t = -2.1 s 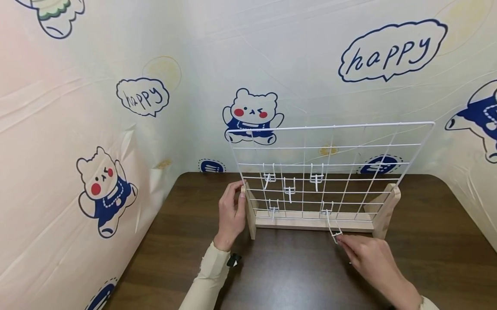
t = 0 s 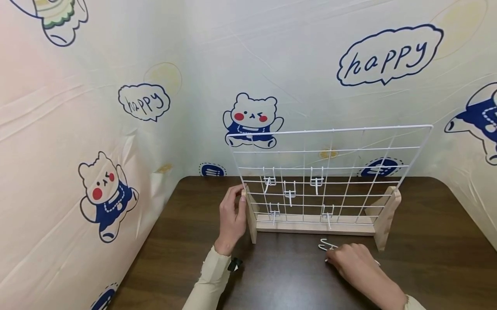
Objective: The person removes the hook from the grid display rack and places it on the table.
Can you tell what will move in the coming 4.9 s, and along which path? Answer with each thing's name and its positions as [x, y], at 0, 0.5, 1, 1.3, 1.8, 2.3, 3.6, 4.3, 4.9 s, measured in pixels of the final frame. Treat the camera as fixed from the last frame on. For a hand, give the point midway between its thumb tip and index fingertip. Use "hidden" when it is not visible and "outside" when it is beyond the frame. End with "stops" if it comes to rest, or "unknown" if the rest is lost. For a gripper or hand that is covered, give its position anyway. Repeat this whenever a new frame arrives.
right hand: [324, 263] [323, 268] [323, 269] [323, 269] [319, 271] [317, 268] [312, 232] [314, 215] [313, 199]

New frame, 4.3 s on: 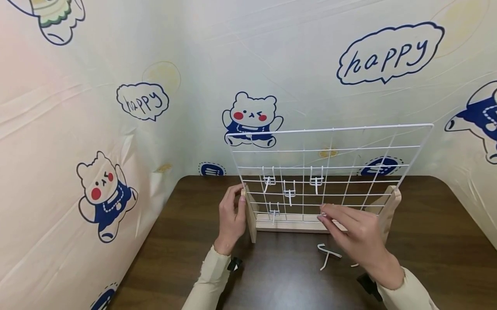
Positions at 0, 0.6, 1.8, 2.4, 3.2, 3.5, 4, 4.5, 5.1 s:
white wire hook: [316, 180] [316, 180] [317, 178] [318, 176] [316, 184] [316, 191] [317, 199] [319, 206] [311, 222]
right hand: [314, 215] [313, 198] [307, 189] [308, 188] [308, 199] [308, 205] [312, 214] [312, 221] [305, 235]

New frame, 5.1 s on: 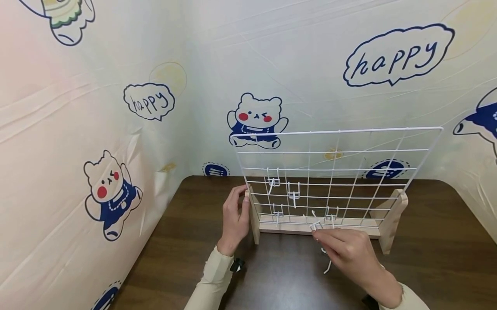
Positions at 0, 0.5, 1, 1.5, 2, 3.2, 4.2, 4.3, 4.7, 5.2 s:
white wire hook: [315, 225] [305, 234] [302, 239] [299, 243] [300, 249] stops
right hand: [310, 237] [301, 245] [299, 249] [296, 254] [299, 259] [295, 265] [295, 266] [296, 265] [300, 258] [308, 249]

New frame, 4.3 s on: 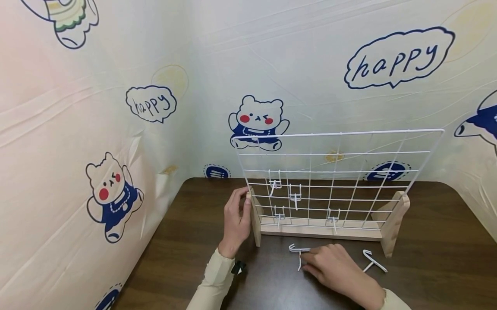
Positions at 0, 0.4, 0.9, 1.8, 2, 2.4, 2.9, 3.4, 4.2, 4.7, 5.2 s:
right hand: [298, 268] [302, 260] [309, 251] [323, 230] [322, 230] [321, 232] [325, 232] [326, 230] [329, 227] [330, 226] [330, 223]

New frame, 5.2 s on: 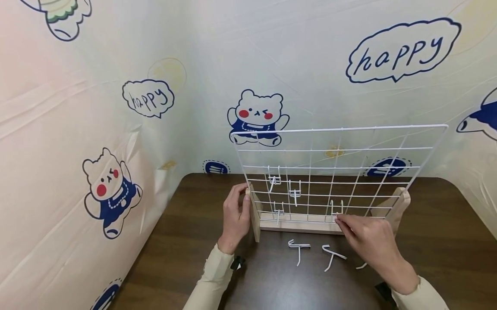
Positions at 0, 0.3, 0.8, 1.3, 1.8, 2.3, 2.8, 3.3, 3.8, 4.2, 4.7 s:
white wire hook: [337, 211] [329, 216] [309, 232] [291, 241] [279, 245] [274, 246] [270, 250] [269, 254] [268, 257] [269, 256] [270, 254]
right hand: [330, 220] [325, 226] [306, 240] [287, 251] [279, 255] [274, 256] [272, 259] [272, 262] [271, 266] [270, 268] [266, 274]

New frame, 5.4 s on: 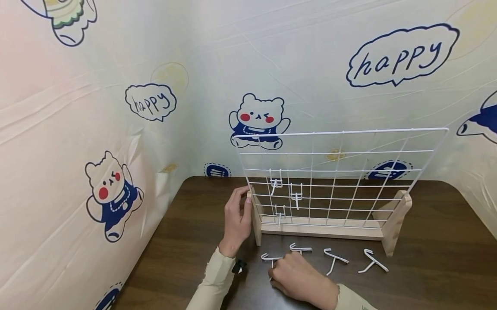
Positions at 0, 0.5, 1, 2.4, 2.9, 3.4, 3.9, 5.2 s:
right hand: [269, 281] [268, 279] [267, 258] [293, 217] [290, 209] [286, 206] [289, 205] [294, 202]

